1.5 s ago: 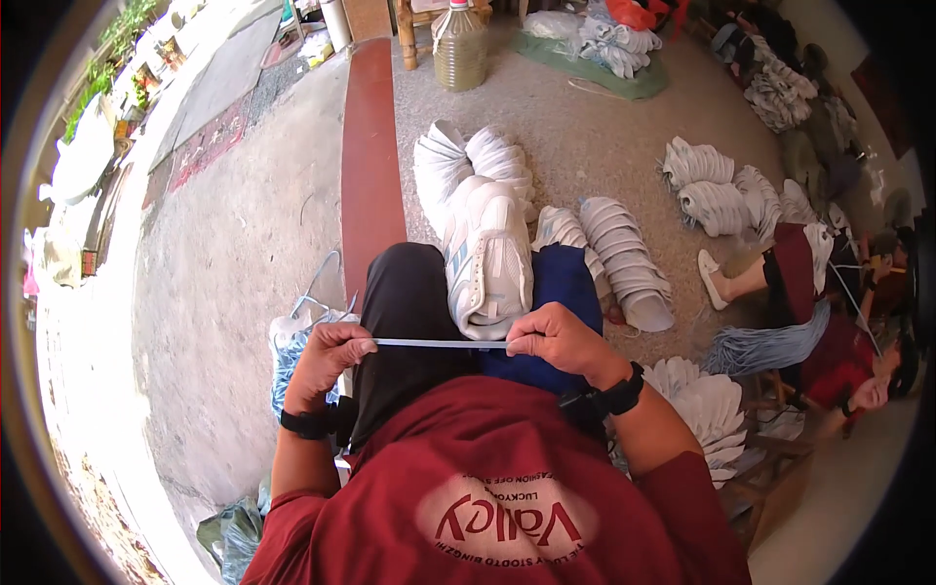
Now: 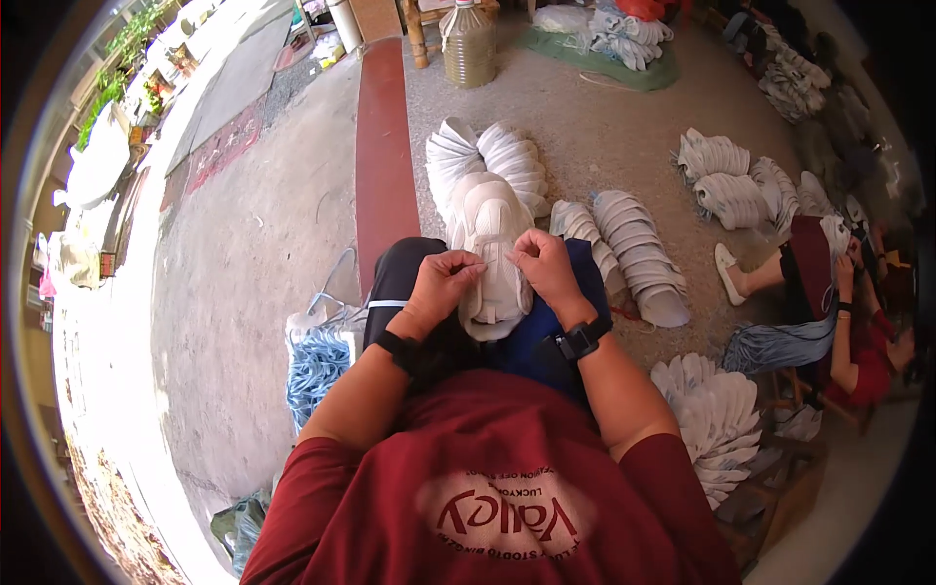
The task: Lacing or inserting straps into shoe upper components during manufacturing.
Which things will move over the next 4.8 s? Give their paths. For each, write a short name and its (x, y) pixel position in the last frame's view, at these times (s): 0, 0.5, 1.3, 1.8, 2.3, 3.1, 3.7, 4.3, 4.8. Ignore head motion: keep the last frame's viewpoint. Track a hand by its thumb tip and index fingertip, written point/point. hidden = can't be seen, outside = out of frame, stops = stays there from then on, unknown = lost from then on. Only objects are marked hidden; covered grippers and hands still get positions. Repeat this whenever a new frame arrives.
light blue shoelace: (494, 259) (493, 252) (495, 245) (503, 247) (506, 245) (476, 245) (467, 287) (487, 244) (511, 238)
left hand: (481, 271)/(483, 270) (477, 253)/(471, 258) (480, 249)/(477, 248) (492, 249)/(487, 244) (495, 246)/(493, 240) (299, 265)/(303, 267) (162, 355)/(166, 353) (297, 355)/(292, 362) (493, 281)/(506, 268)
right hand: (507, 255)/(516, 260) (503, 253)/(516, 254) (511, 262)/(515, 245) (516, 262)/(514, 244) (516, 247)/(518, 241) (603, 242)/(610, 244) (876, 392)/(873, 396) (569, 305)/(574, 312) (523, 240)/(529, 245)

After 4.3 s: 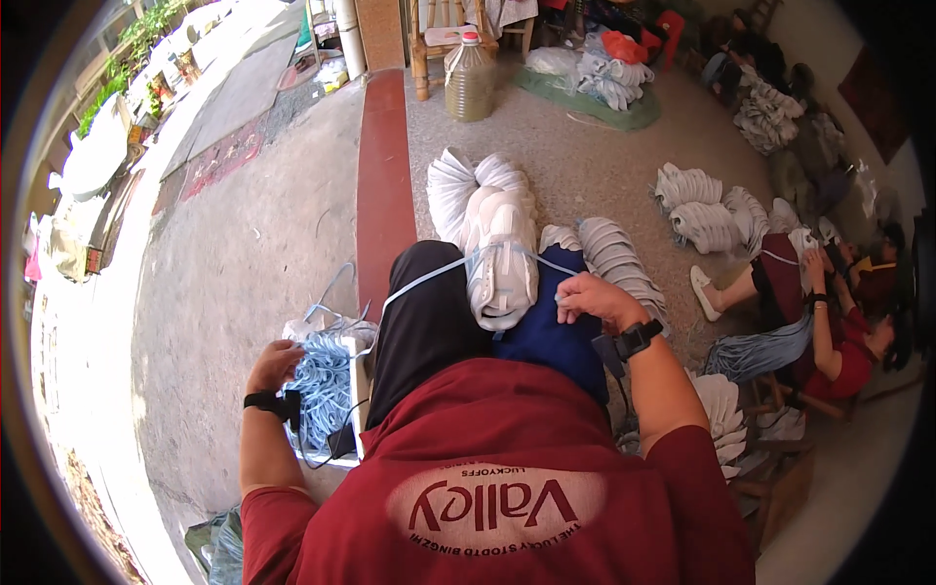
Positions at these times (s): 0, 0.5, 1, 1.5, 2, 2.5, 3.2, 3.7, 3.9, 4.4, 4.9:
light blue shoelace: (497, 246) (518, 242) (512, 234) (499, 241) (506, 234) (500, 226) (486, 239) (477, 242) (479, 240) (501, 240) (500, 233)
left hand: (303, 346)/(297, 353) (503, 278)/(514, 266) (497, 254)/(508, 243) (466, 241)/(472, 227) (515, 257)/(508, 252) (518, 255)/(515, 251) (483, 291)/(492, 290) (484, 289)/(481, 293) (402, 238)/(403, 249) (492, 240)/(488, 238) (494, 237)/(490, 237)
right hand: (569, 302)/(573, 308) (527, 245)/(533, 249) (515, 235)/(525, 237) (520, 243)/(525, 241) (522, 244)/(526, 240) (522, 245)/(522, 247) (513, 276)/(505, 288) (492, 239)/(501, 262) (511, 226)/(520, 234) (510, 249)/(507, 236) (509, 238)/(510, 233)

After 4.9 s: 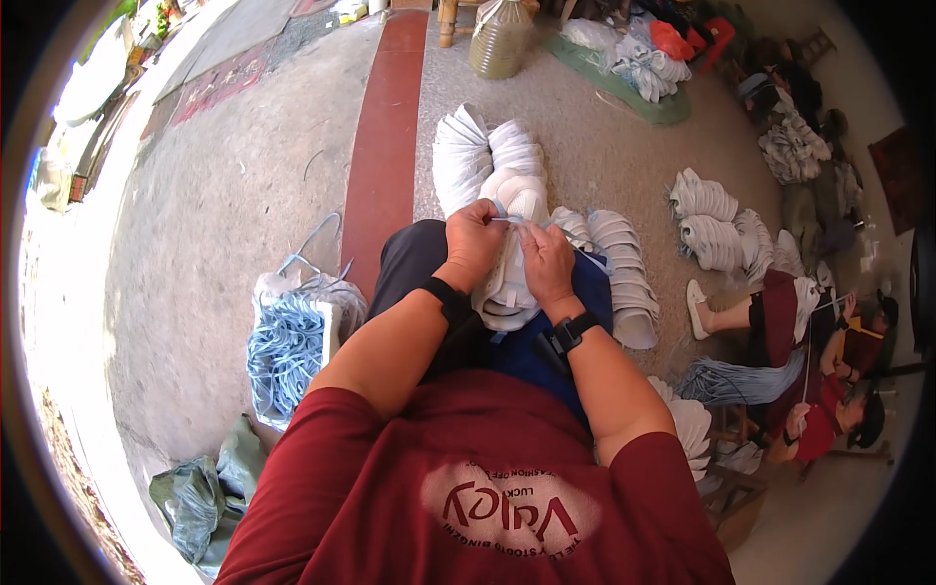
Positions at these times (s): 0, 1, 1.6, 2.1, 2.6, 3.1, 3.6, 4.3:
light blue shoelace: (512, 221) (509, 224) (498, 225) (503, 223) (513, 258) (568, 293) (718, 327) (620, 332)
white shoe upper with blue stripes: (509, 266) (507, 266) (504, 266) (504, 265) (509, 264) (540, 300) stops
left hand: (504, 223)/(499, 222) (499, 230)/(499, 218) (490, 231)/(492, 228) (495, 231)/(494, 227) (494, 235)/(489, 230) (608, 445)/(621, 421) (703, 352)/(747, 338) (637, 291)/(650, 266)
right hand: (522, 231)/(523, 223) (508, 230)/(517, 230) (512, 248)/(512, 248) (513, 236)/(514, 236) (546, 362)/(547, 369) (666, 356)/(632, 368) (718, 269)/(686, 265) (653, 299)/(601, 313)

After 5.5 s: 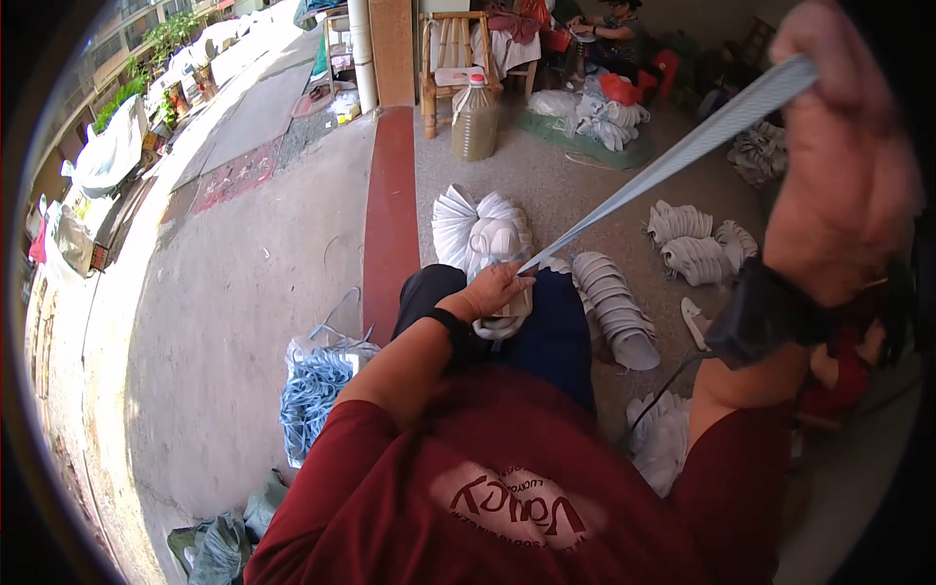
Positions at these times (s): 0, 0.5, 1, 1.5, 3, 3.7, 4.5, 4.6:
light blue shoelace: (585, 224) (523, 342) (518, 339) (518, 337) (533, 349) (511, 327) (497, 284) (498, 280)
left hand: (532, 281)/(526, 276) (538, 364)/(533, 361) (538, 353)/(540, 353) (538, 347)/(534, 351) (571, 361)/(550, 371) (557, 375)/(555, 363) (300, 386)/(305, 400) (347, 353)/(338, 353)
right hand: (714, 73)/(683, 123) (544, 257)/(545, 263) (515, 270)/(515, 264) (535, 268)/(532, 262) (489, 257)/(500, 255) (515, 300)/(510, 282) (642, 373)/(647, 373) (599, 322)/(601, 314)

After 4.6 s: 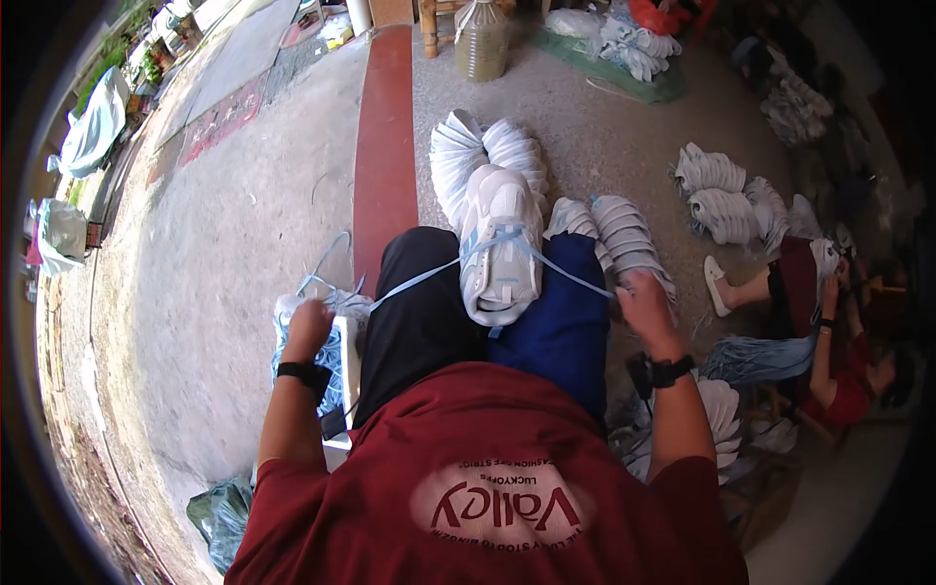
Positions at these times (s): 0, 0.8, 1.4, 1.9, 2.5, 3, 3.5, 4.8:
light blue shoelace: (502, 237) (499, 232) (502, 230) (501, 232) (506, 229) (501, 230) (524, 224) (500, 229)
left hand: (331, 320)/(322, 320) (320, 292)/(321, 294) (203, 403)/(202, 402) (303, 318)/(305, 327) (469, 243)/(464, 244) (470, 242)/(468, 244) (520, 248)/(517, 245) (489, 226)/(487, 221)
right hand: (619, 296)/(623, 286) (680, 313)/(680, 317) (788, 445)/(785, 445) (658, 346)/(662, 352) (534, 230)/(541, 233) (524, 241)/(529, 237) (524, 238)/(528, 237) (507, 250)/(502, 235)

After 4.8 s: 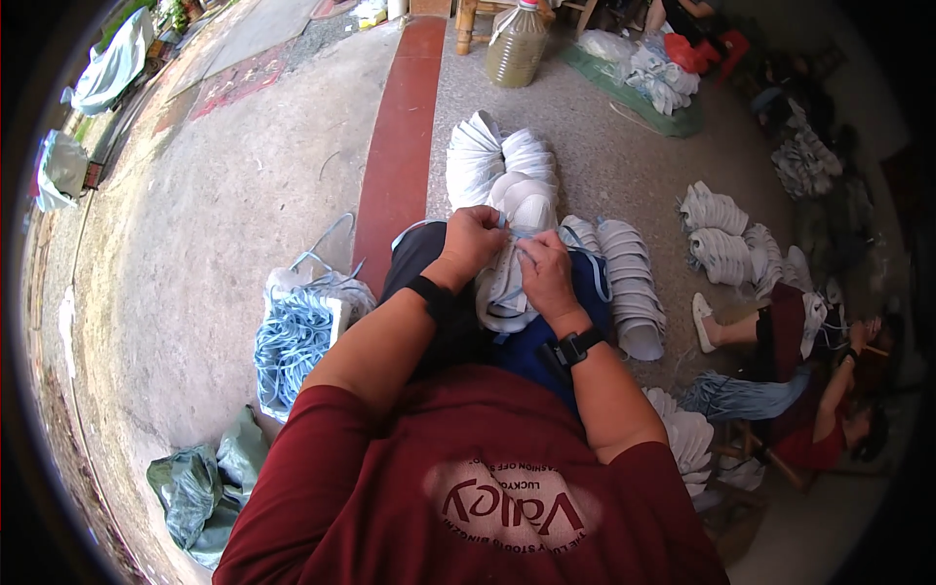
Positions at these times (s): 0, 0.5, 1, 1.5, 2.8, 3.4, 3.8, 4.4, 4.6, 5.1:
light blue shoelace: (518, 237) (524, 235) (526, 239) (499, 232) (514, 247) (526, 243) (526, 244) (533, 248) (522, 246) (520, 244)
left hand: (507, 232)/(505, 226) (512, 238)/(504, 237) (513, 250)/(505, 248) (490, 246)/(492, 242) (245, 292)/(246, 292) (502, 246)/(504, 229) (510, 231)/(508, 236) (516, 232)/(514, 241) (488, 234)/(484, 248) (407, 226)/(399, 219)
right hand: (522, 258)/(520, 243) (533, 277)/(531, 267) (543, 252)/(539, 248) (502, 251)/(504, 251) (723, 427)/(722, 433) (551, 252)/(554, 238) (560, 242)/(554, 251) (551, 254)/(555, 269) (548, 258)/(554, 276) (641, 297)/(651, 294)

